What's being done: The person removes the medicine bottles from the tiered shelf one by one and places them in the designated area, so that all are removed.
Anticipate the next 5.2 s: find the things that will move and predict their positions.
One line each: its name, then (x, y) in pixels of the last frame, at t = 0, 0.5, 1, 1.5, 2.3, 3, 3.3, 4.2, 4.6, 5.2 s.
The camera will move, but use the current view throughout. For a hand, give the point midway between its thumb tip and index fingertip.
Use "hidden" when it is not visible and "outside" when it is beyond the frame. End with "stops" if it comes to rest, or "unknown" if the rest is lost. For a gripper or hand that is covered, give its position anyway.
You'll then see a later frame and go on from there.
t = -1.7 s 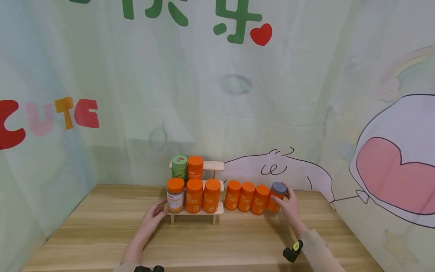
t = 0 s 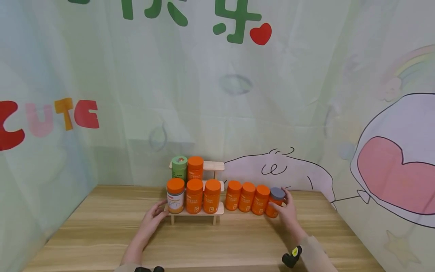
orange bottle with orange lid: (195, 170) (195, 170) (195, 170) (195, 170) (195, 170) (195, 170) (196, 170) (200, 166) (210, 160) (231, 163)
right hand: (267, 194) (270, 187) (260, 169) (234, 157) (197, 156) (187, 162) (186, 164) (191, 159) (202, 152) (223, 153)

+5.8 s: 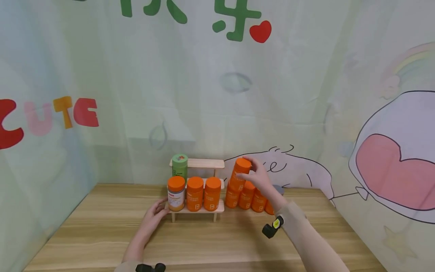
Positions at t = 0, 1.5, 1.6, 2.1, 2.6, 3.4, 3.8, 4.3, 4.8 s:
orange bottle with orange lid: (240, 175) (238, 201) (238, 202) (236, 205) (235, 207) (234, 206) (234, 206) (230, 210) (230, 210)
right hand: (231, 164) (230, 192) (229, 192) (227, 196) (226, 197) (225, 197) (225, 196) (230, 183) (218, 166)

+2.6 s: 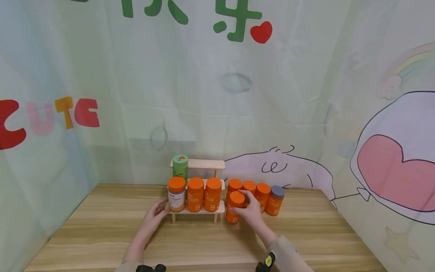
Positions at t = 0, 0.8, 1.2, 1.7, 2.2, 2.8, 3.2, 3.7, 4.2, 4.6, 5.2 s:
right hand: (226, 198) (226, 198) (226, 197) (230, 183) (218, 167) (194, 154) (182, 153) (173, 160) (171, 163) (172, 162) (178, 157)

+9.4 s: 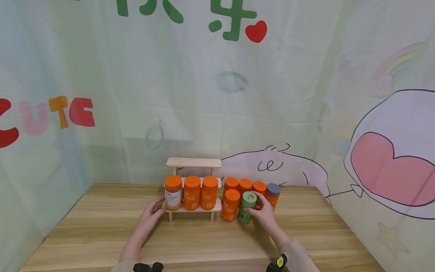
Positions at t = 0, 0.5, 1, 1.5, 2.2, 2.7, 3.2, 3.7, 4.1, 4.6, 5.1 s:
orange bottle with orange lid: (209, 193) (209, 193) (209, 193) (209, 193) (209, 193) (209, 193) (209, 193) (210, 192) (214, 187) (231, 181) (255, 179)
right hand: (239, 198) (240, 197) (245, 187) (230, 174) (204, 178) (200, 183) (199, 184) (200, 182) (204, 177) (222, 171) (246, 169)

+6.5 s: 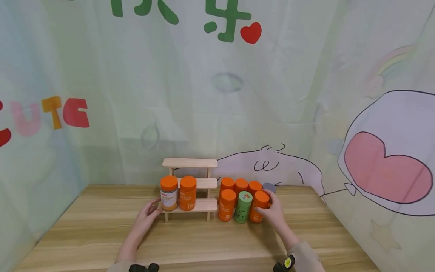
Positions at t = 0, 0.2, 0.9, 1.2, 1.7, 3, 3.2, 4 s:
right hand: (250, 197) (249, 199) (248, 199) (249, 199) (252, 195) (222, 171) (210, 172) (187, 181)

